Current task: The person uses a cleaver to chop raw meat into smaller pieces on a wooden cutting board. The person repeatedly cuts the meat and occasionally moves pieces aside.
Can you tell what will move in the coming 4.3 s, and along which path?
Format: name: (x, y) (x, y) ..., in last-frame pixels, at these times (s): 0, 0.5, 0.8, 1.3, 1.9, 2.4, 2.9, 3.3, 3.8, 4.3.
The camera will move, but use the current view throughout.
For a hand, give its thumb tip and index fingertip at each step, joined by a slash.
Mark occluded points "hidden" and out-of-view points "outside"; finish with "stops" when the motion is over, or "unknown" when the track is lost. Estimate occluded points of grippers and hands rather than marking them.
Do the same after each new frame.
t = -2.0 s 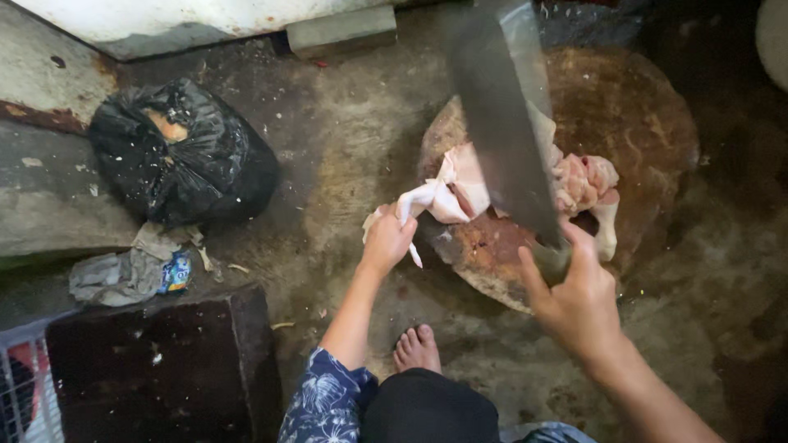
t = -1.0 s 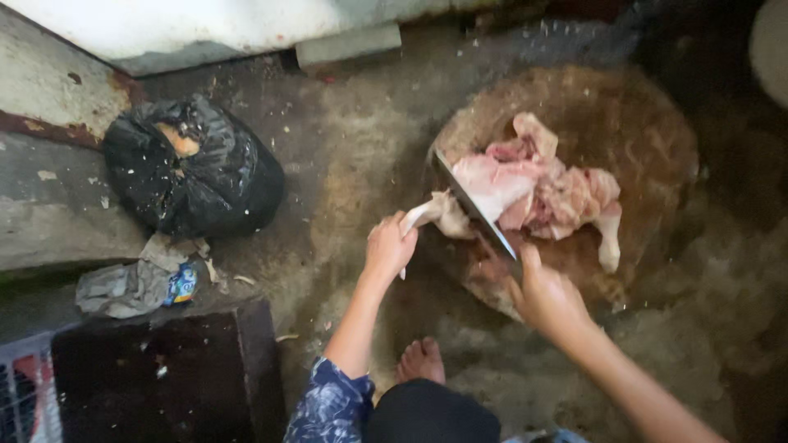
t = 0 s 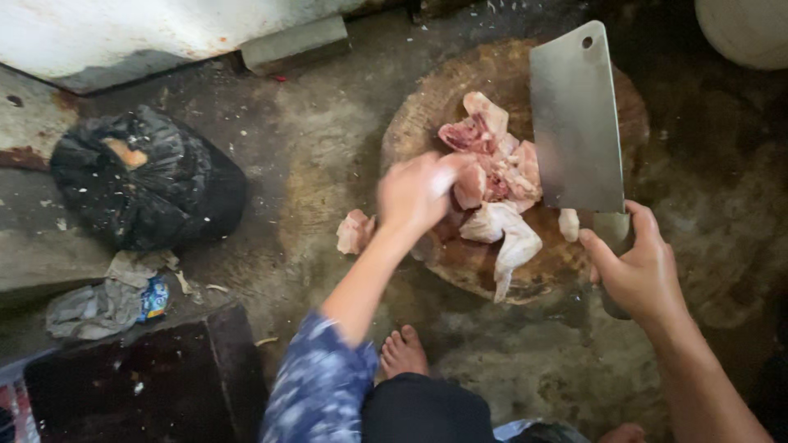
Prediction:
steel meat cleaver: (576, 126) (579, 128) (487, 205) (490, 180) (444, 153) (470, 184) (470, 199) (423, 153) (458, 196) (410, 188)
raw chicken wing: (508, 237) (498, 226) (424, 246) (423, 220) (411, 220) (407, 221) (406, 227) (392, 243) (398, 240) (378, 268)
large raw chicken breast piece: (443, 178) (332, 273) stops
left hand: (437, 191)/(436, 164) (513, 250)/(516, 237) (411, 256)/(415, 235) (393, 223)/(398, 200) (380, 225)/(378, 222) (378, 239)/(376, 233) (382, 248)/(376, 235) (369, 278)/(367, 267) (373, 269)/(369, 267) (355, 308)/(353, 299)
right hand: (584, 235)/(612, 207) (588, 238)/(618, 208) (525, 286)/(538, 252) (525, 270)/(546, 230) (504, 256)/(523, 223) (514, 253)/(527, 218) (504, 258)/(524, 223) (463, 222)/(483, 190) (508, 274)/(523, 240) (462, 251)/(471, 215)

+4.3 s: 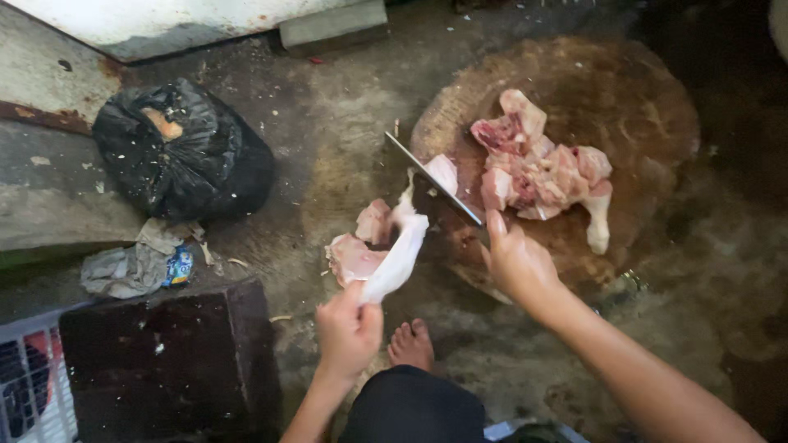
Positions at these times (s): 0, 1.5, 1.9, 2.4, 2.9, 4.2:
steel meat cleaver: (436, 182) (475, 212) (459, 202) (450, 185) (466, 207) (530, 201)
raw chicken wing: (396, 261) (442, 237) (457, 211) (450, 205) (464, 199) (490, 192)
left hand: (370, 298)/(368, 288) (426, 238)/(418, 225) (434, 226)/(425, 215) (390, 233)/(376, 220) (450, 249)/(448, 224) (438, 158)/(448, 141)
right hand: (482, 251)/(496, 215) (511, 292)/(526, 256) (498, 286)/(513, 251) (498, 274)/(508, 245) (514, 279)/(525, 242) (556, 275)/(579, 248)

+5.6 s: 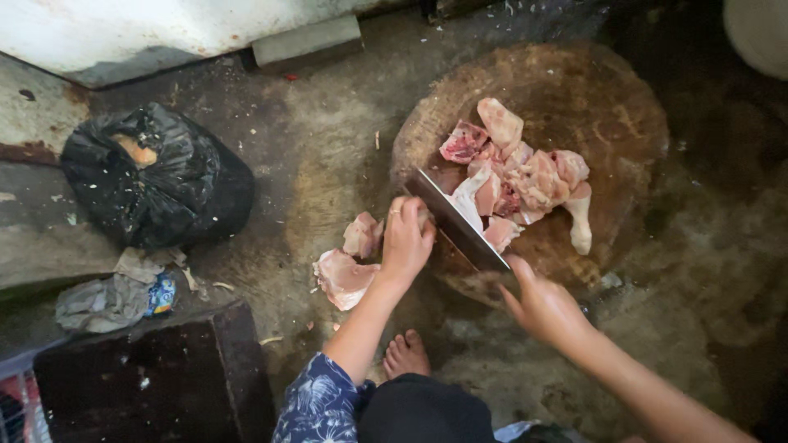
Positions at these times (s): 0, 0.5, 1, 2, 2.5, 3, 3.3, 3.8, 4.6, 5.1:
steel meat cleaver: (458, 221) (474, 218) (461, 226) (543, 162) (508, 182) (496, 185) (468, 233) (464, 222) (491, 224) (462, 243)
large raw chicken breast piece: (343, 278) (343, 278) (343, 278) (343, 278) (353, 291) (440, 245) (431, 228) (460, 219) (458, 258) (445, 238)
small raw chicken chunk: (421, 214) (425, 208) (430, 199) hidden hidden hidden hidden hidden hidden hidden
left hand: (424, 221)/(419, 202) (421, 231)/(415, 215) (429, 218)/(413, 194) (380, 237)/(364, 210) (368, 297)/(358, 268) (443, 234)/(430, 201) (458, 252)/(445, 219) (443, 236)/(435, 216) (440, 252)/(405, 213) (447, 251)/(427, 225)
right hand: (502, 290)/(511, 256) (517, 298)/(532, 260) (504, 300)/(512, 260) (565, 267)/(597, 231) (544, 264)/(564, 226) (536, 276)/(554, 239) (521, 317)/(526, 281) (508, 298)/(512, 259) (536, 311)/(543, 259) (524, 335)/(510, 285)

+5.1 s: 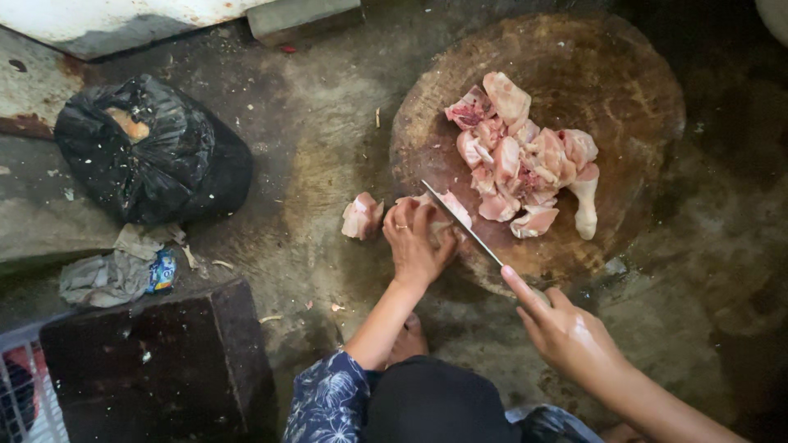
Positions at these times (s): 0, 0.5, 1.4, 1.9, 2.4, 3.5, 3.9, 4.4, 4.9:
steel meat cleaver: (464, 225) (453, 211) (497, 194) (515, 168) (478, 198) (476, 203) (458, 188) (473, 130) (456, 183)
large raw chicken breast piece: (436, 215) (432, 220) (431, 220) (450, 215) (443, 198) (445, 206) (442, 203) (437, 189) (433, 190)
left hand: (448, 233)/(429, 206) (446, 239)/(430, 211) (446, 229)/(420, 200) (461, 229)/(452, 184) (452, 220)/(440, 187) (446, 222)/(445, 197) (438, 217)/(437, 196) (389, 210)/(382, 197) (462, 215)/(443, 183)
right hand: (524, 319)/(511, 269) (510, 300)/(492, 247) (533, 271)/(532, 214) (556, 263)/(567, 198) (538, 288)/(530, 232) (520, 273)/(500, 213) (506, 260)/(495, 207) (524, 248)/(540, 197) (504, 261)/(494, 210)

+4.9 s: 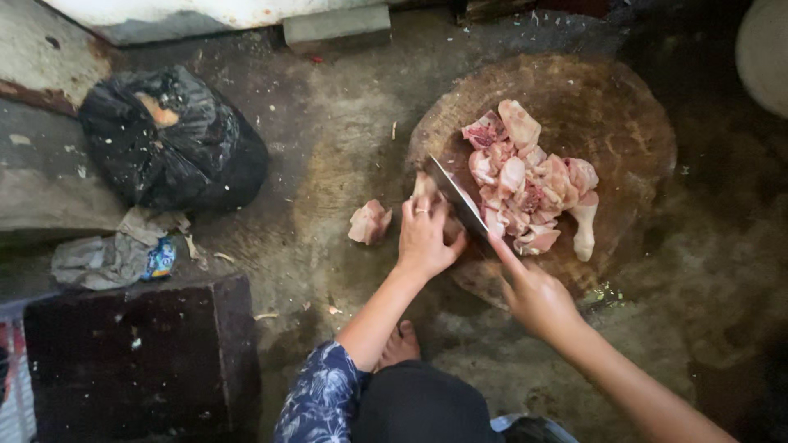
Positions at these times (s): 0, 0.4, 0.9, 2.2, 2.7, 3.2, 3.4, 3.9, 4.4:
steel meat cleaver: (459, 202) (481, 214) (449, 198) (467, 204) (481, 229) (472, 225) (489, 252) (491, 267) (531, 214)
large raw chicken breast piece: (436, 207) (429, 201) (429, 204) (432, 207) (431, 207) (433, 216) (441, 227) stops
left hand: (462, 233)/(446, 201) (443, 227)/(439, 208) (439, 219)/(411, 196) (433, 221)/(426, 198) (425, 218)/(423, 204) (428, 237)/(423, 217) (435, 237)/(428, 223) (431, 241)/(424, 235) (426, 239)/(421, 231)
right hand: (499, 280)/(494, 230) (520, 288)/(527, 233) (496, 286)/(489, 234) (503, 292)/(503, 234) (518, 304)/(515, 245) (519, 316)/(515, 266) (535, 342)/(531, 286) (539, 361)/(527, 301) (574, 296)/(573, 242)

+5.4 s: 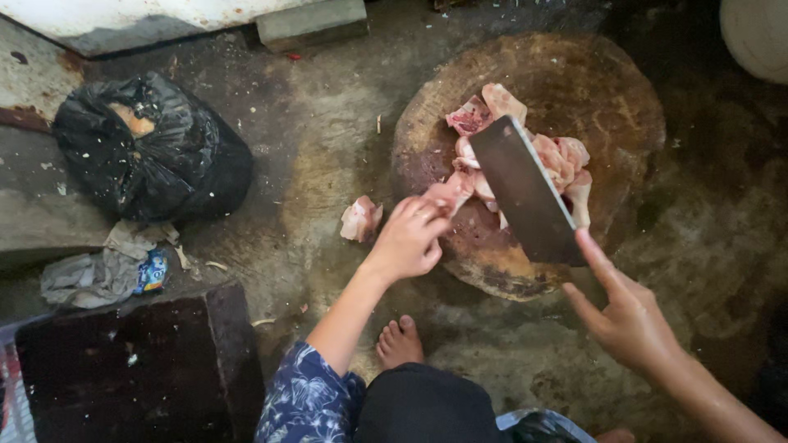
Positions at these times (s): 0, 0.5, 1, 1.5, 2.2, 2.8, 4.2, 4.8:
steel meat cleaver: (526, 192) (482, 210) (474, 211) (482, 215) (475, 221) (474, 182) (450, 159) (434, 191)
large raw chicken breast piece: (446, 197) (434, 208) (433, 210) (431, 205) (429, 212) (414, 219) (429, 210) (428, 220)
left hand: (437, 245)/(447, 226) (429, 236)/(415, 211) (427, 235)/(420, 213) (431, 213)/(422, 196) (430, 224)/(422, 207) (423, 224)/(411, 206) (417, 228)/(409, 217) (433, 231)/(424, 209)
right hand: (566, 292)/(582, 227) (537, 301)/(530, 246) (528, 303)/(521, 247) (536, 299)/(529, 240) (540, 310)/(520, 256) (519, 257)/(514, 204) (495, 251)/(503, 198) (489, 279)/(473, 225)

